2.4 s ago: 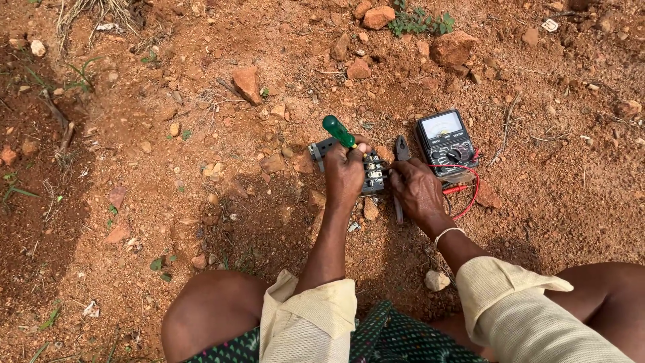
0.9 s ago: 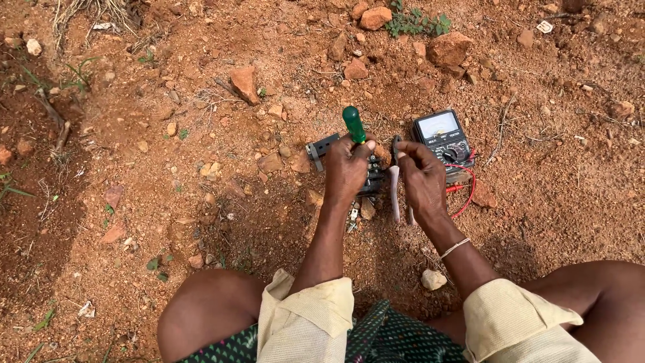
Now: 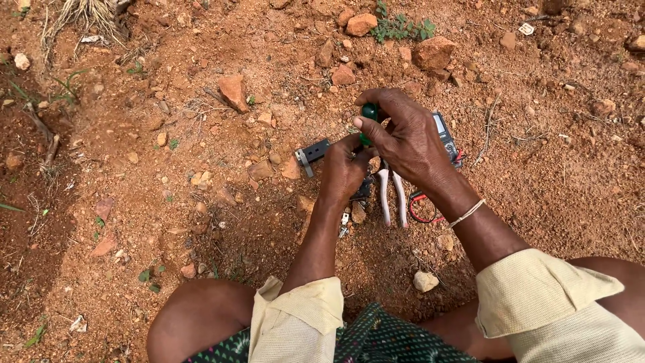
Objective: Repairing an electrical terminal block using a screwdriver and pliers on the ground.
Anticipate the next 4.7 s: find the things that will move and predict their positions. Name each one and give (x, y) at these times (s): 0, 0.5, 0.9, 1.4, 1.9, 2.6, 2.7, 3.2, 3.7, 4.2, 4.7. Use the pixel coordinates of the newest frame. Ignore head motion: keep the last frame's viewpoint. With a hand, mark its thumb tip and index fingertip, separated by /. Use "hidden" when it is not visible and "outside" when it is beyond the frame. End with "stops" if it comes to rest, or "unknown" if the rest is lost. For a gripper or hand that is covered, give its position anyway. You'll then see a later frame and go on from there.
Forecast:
green-handled screwdriver: (368, 125) (370, 126) (372, 126) (375, 135) (372, 133) (371, 141) (371, 130) hidden hidden hidden (367, 140)
left hand: (374, 150)/(375, 144) (377, 151)/(376, 146) (378, 151)/(376, 146) (377, 156)/(376, 152) (364, 155)/(372, 153) (372, 154)/(377, 151) (369, 154)/(376, 153) (368, 149)/(373, 152) (366, 153)/(371, 157) (375, 148)/(377, 149) (364, 156)/(376, 154)
right hand: (356, 123)/(359, 103) (358, 123)/(363, 104) (361, 123)/(365, 107) (365, 123)/(394, 130) (363, 141)/(371, 112) (368, 134)/(381, 127) (364, 137)/(372, 116) (368, 136)/(388, 130) (362, 137)/(368, 118) (369, 135)/(389, 130) (380, 128)/(364, 114)

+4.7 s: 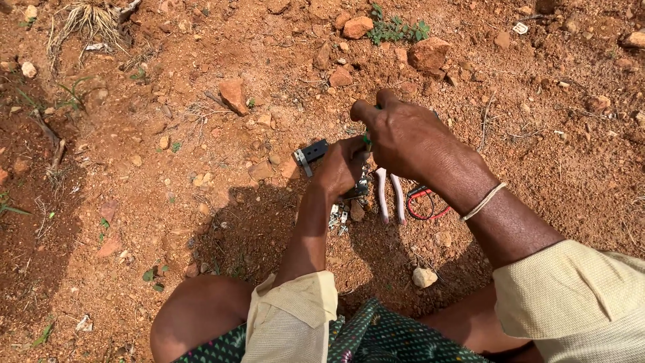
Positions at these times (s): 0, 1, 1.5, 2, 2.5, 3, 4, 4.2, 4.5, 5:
green-handled screwdriver: (366, 140) (358, 137) (329, 135) (325, 134) (344, 125) (361, 117) (374, 123) (386, 135) (413, 144) (424, 163)
black electrical terminal block: (359, 184) (359, 184) (359, 184) (359, 184) (359, 184) (359, 184) (361, 173) (358, 177) (366, 180) (372, 185)
left hand: (363, 157)/(375, 155) (365, 152)/(368, 147) (348, 149)/(350, 148) (344, 147)/(346, 146) (358, 141)/(360, 136) (365, 143)/(369, 142) (364, 204)/(357, 151) (345, 199)/(350, 153) (362, 198)/(355, 153) (361, 209)/(344, 160)
right hand: (378, 127)/(362, 114) (354, 115)/(370, 109) (368, 171)/(374, 173) (371, 170)/(375, 179) (381, 158)/(381, 148) (348, 129)/(339, 90) (355, 130)/(362, 118) (375, 132)/(383, 125) (414, 138)/(425, 121) (429, 153)/(442, 141)

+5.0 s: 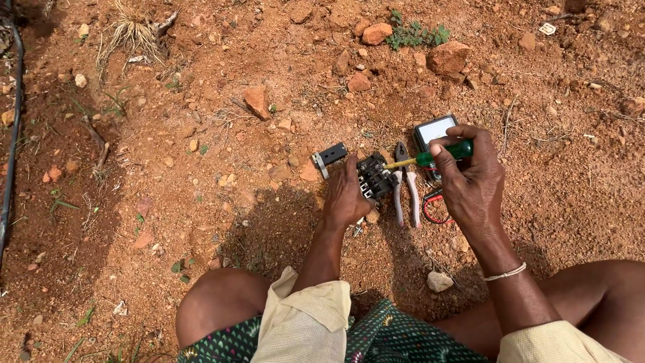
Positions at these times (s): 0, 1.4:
green-handled screwdriver: (429, 157) (437, 173)
left hand: (372, 205)/(355, 157) (373, 206)/(377, 163)
right hand: (435, 148)/(447, 136) (443, 159)/(459, 149)

